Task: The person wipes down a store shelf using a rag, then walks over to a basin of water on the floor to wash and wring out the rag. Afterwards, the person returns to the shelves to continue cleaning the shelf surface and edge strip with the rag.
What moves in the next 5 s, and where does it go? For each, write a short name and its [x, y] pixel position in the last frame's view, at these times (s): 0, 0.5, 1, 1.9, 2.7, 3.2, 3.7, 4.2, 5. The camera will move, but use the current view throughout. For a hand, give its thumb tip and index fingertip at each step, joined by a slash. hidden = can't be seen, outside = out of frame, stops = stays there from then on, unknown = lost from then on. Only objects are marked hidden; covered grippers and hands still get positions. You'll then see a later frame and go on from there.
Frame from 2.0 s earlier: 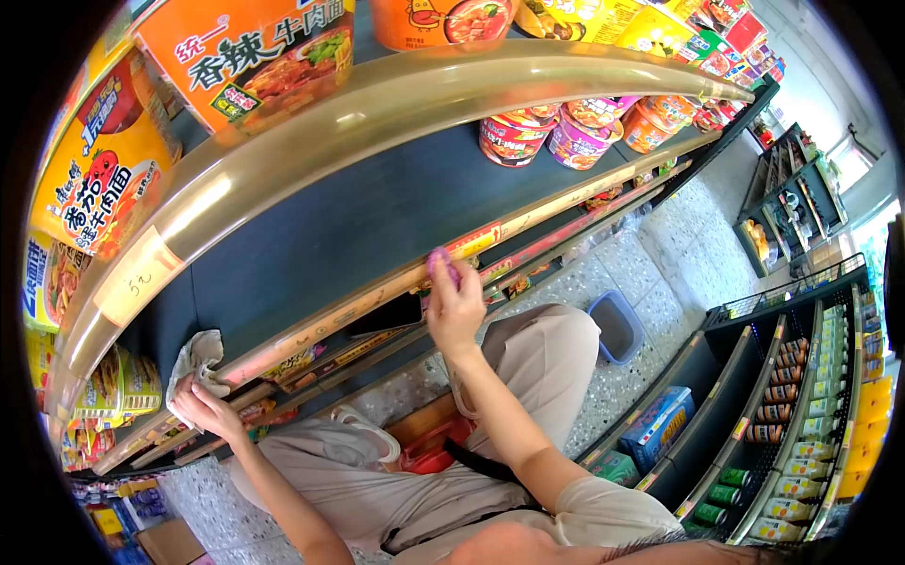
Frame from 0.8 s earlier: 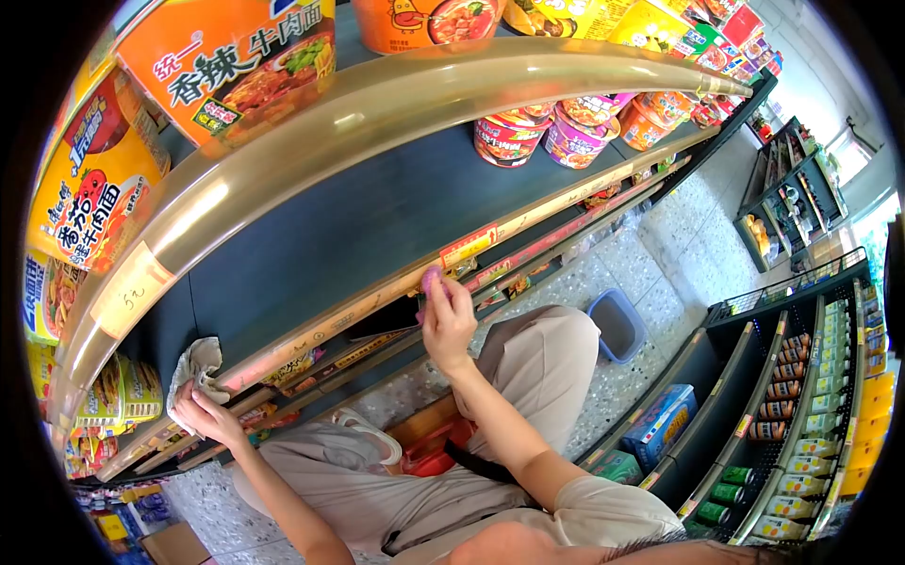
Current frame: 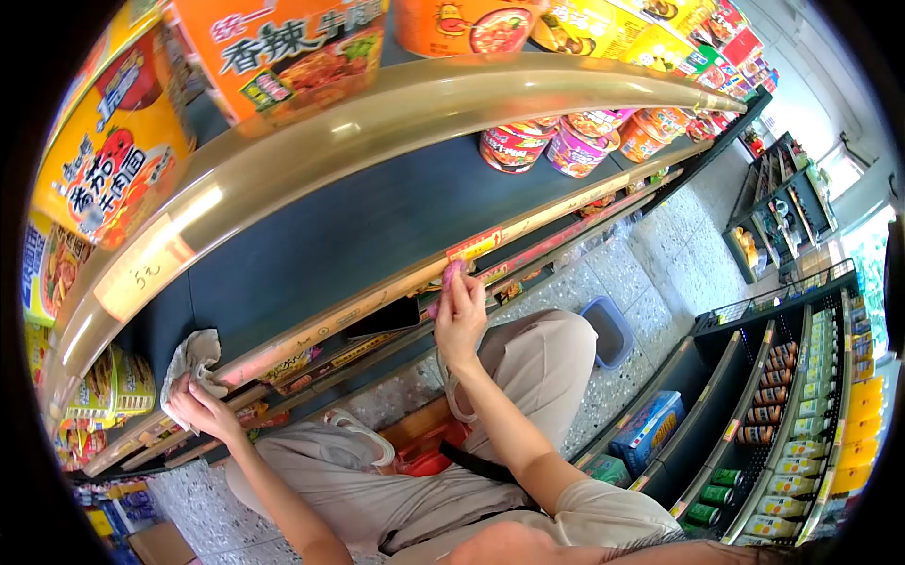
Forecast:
small purple scrubbing cloth: [452, 273] [381, 311] [440, 266] [374, 302] [366, 305] [350, 315] [418, 282] [356, 327] [423, 294]
right hand: [448, 287]/[451, 269] [384, 327]/[379, 307] [436, 282]/[439, 259] [381, 318]/[366, 296] [371, 330]/[359, 301] [361, 331]/[343, 311] [418, 300]/[417, 278] [360, 342]/[356, 330] [426, 306]/[423, 289]

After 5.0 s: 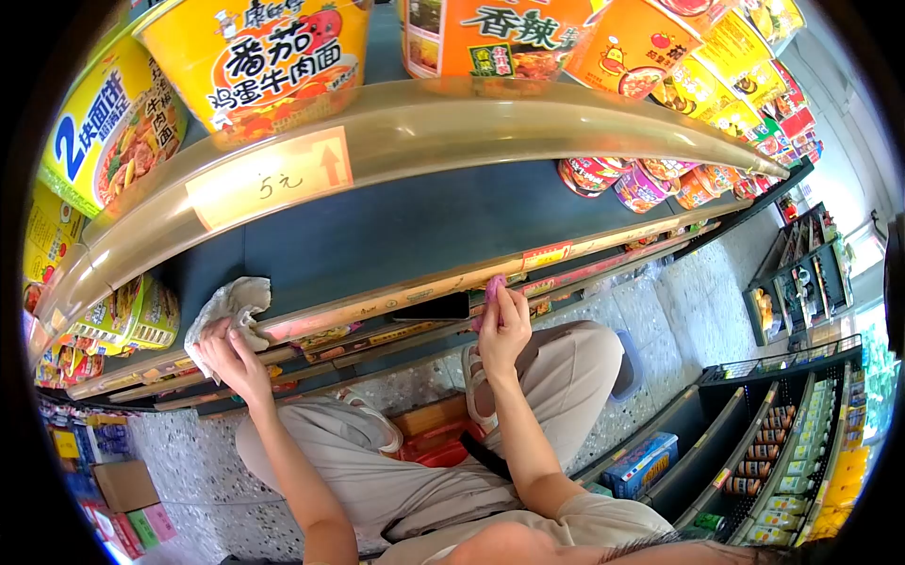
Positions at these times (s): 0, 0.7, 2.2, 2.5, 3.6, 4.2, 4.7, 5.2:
white rag: [229, 314] [226, 315] [225, 315] [224, 318] [224, 317] [223, 318] [192, 326] [192, 328]
small purple scrubbing cloth: [495, 288] [397, 295] [352, 310] [377, 308] [360, 319] [412, 308] [420, 308] [339, 331]
left hand: [231, 330]/[227, 320] [232, 331]/[228, 320] [232, 332]/[226, 320] [233, 333]/[227, 320] [234, 332]/[227, 320] [227, 331]/[222, 319] [189, 341]/[189, 328] [191, 342]/[192, 329]
right hand: [495, 300]/[497, 283] [405, 312]/[394, 293] [368, 329]/[347, 306] [393, 325]/[371, 304] [370, 335]/[352, 316] [422, 322]/[409, 306] [430, 323]/[415, 305] [352, 346]/[333, 330]

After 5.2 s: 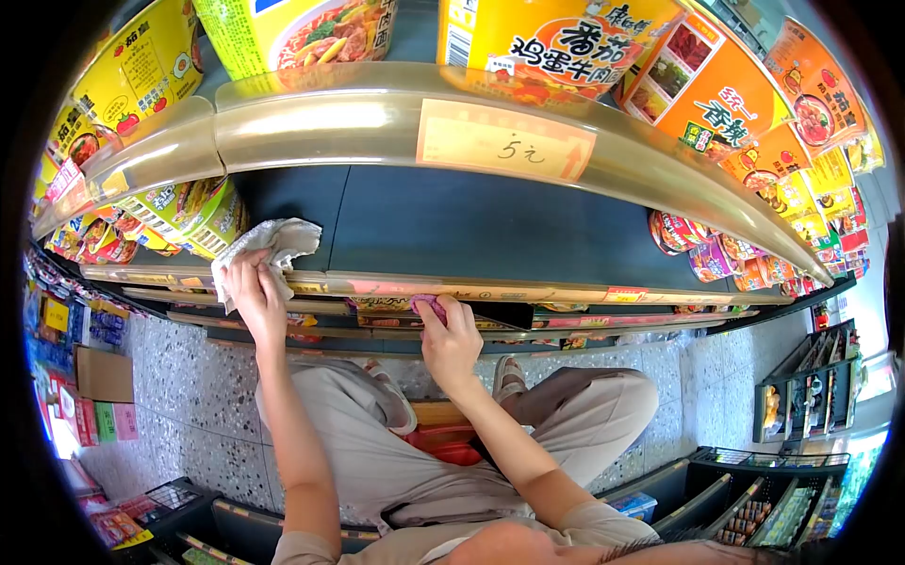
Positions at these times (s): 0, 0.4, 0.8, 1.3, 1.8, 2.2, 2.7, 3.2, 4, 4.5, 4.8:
small purple scrubbing cloth: [427, 305] [485, 306] [485, 292] [418, 285] [489, 290] [434, 292] [447, 292] [442, 291] [436, 289] [438, 290] [456, 298]
right hand: [433, 323]/[423, 302] [489, 324]/[484, 302] [488, 313]/[481, 288] [425, 311]/[412, 280] [492, 306]/[485, 283] [437, 319]/[426, 285] [455, 319]/[439, 287] [453, 314]/[434, 285] [446, 313]/[427, 286] [448, 314]/[428, 287] [465, 320]/[445, 292]

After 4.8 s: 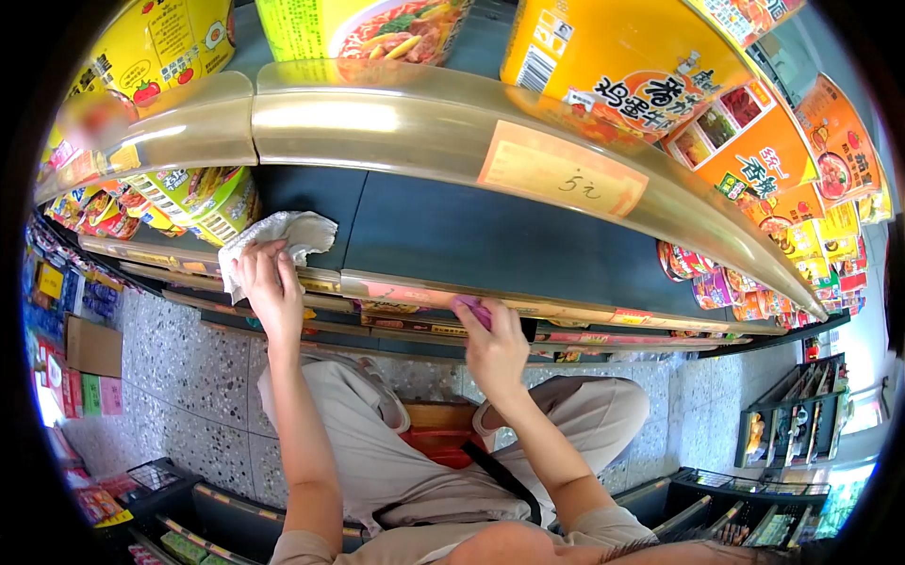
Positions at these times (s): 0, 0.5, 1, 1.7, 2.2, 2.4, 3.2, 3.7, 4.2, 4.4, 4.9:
small purple scrubbing cloth: [471, 309] [446, 297] [436, 311] [458, 319] [457, 318] [493, 320] [411, 291] [427, 295] [459, 301] [424, 295] [388, 293]
right hand: [478, 332]/[461, 303] [454, 322]/[438, 291] [446, 330]/[429, 306] [465, 337]/[450, 314] [465, 337]/[451, 313] [494, 343]/[484, 314] [421, 312]/[404, 284] [434, 322]/[420, 292] [467, 329]/[452, 295] [433, 321]/[417, 290] [404, 316]/[385, 289]

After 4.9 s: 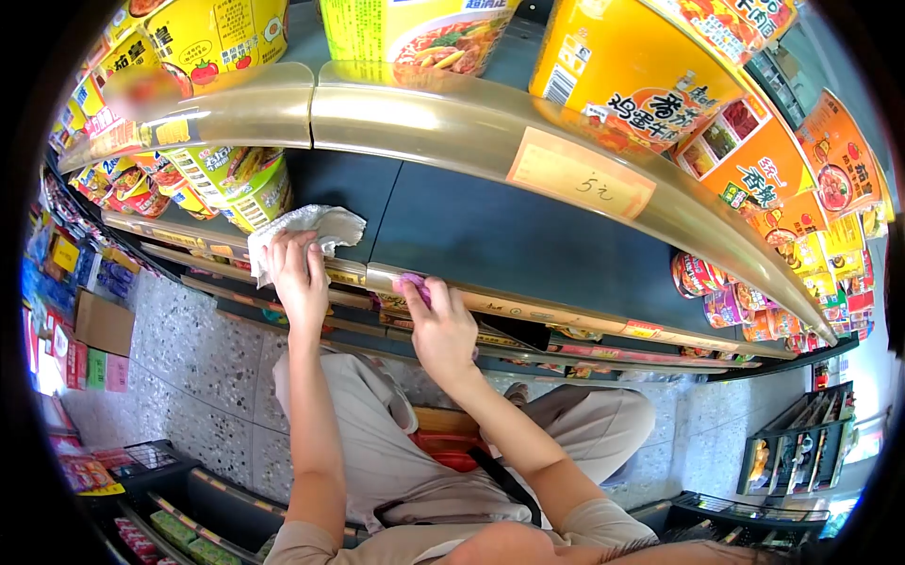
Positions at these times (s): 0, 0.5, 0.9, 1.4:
small purple scrubbing cloth: [412, 288] [481, 309] [431, 300] [405, 297]
right hand: [424, 311]/[410, 283] [488, 333]/[473, 302] [438, 319]/[424, 295] [412, 313]/[397, 291]

